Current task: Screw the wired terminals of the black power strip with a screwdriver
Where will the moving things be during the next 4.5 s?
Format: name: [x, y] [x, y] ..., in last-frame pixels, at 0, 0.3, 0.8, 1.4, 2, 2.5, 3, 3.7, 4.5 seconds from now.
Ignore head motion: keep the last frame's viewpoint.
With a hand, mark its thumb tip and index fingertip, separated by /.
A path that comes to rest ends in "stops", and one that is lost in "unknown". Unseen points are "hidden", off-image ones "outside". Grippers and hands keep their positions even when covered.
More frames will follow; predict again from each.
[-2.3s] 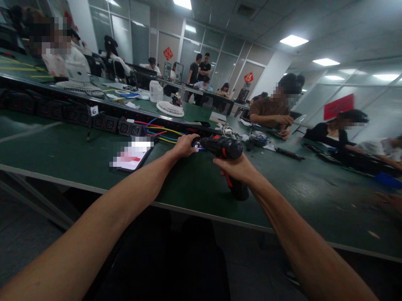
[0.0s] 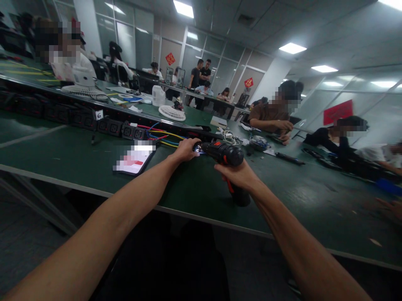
black and orange cordless screwdriver: [230, 161] [238, 165] [239, 176] [231, 183] [228, 181] stops
left hand: [197, 154]/[201, 142] [198, 154]/[201, 142] [198, 155]/[199, 142] [191, 146]/[196, 143] [191, 144]/[195, 144] [190, 144]/[192, 145] [189, 142]/[193, 143] [190, 143]/[193, 145] [190, 131]/[192, 133]
right hand: [215, 168]/[218, 167] [220, 171]/[223, 170] [240, 186]/[237, 161] [235, 185]/[230, 164] [219, 151]/[214, 137] [206, 149]/[203, 146] [208, 145]/[204, 141] [208, 148]/[202, 145] [208, 150]/[202, 146]

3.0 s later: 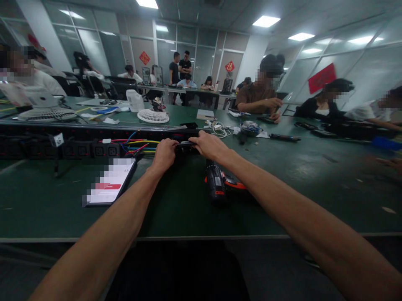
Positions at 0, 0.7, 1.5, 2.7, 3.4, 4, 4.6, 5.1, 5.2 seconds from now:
black and orange cordless screwdriver: [222, 182] [222, 182] [222, 182] [222, 182] [232, 187] [217, 189] [212, 193] [209, 189] [209, 189]
black wired terminal module: [186, 148] [186, 152] [188, 151] [191, 153] stops
left hand: [174, 145]/[179, 145] [175, 147]/[180, 147] [171, 135]/[174, 136] [176, 157]/[184, 146] [184, 148]/[187, 152] stops
right hand: [194, 146]/[189, 142] [195, 149]/[189, 146] [196, 150]/[189, 147] [241, 183]/[232, 160] [237, 188]/[232, 169] [224, 198]/[214, 191] [220, 202]/[208, 189] [218, 199]/[207, 185] [218, 198]/[206, 186]

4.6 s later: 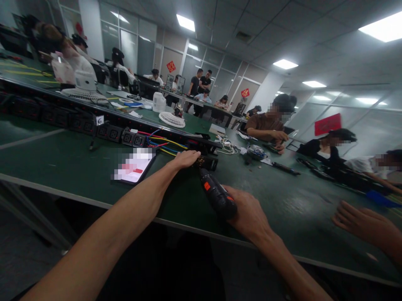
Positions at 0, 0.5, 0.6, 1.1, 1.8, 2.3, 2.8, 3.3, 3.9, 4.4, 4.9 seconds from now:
black and orange cordless screwdriver: [220, 196] [219, 193] [218, 193] [221, 189] [214, 198] [213, 197] [211, 196] [211, 196] [213, 192] [226, 180] [228, 181]
right hand: [225, 207]/[215, 193] [224, 204]/[215, 190] [223, 203]/[214, 190] [226, 200]/[217, 186] [219, 202]/[216, 194] [218, 199]/[215, 194] [216, 198]/[216, 194] [215, 200]/[216, 193] [216, 200]/[216, 189] [212, 185]/[210, 177] [216, 186]/[215, 182]

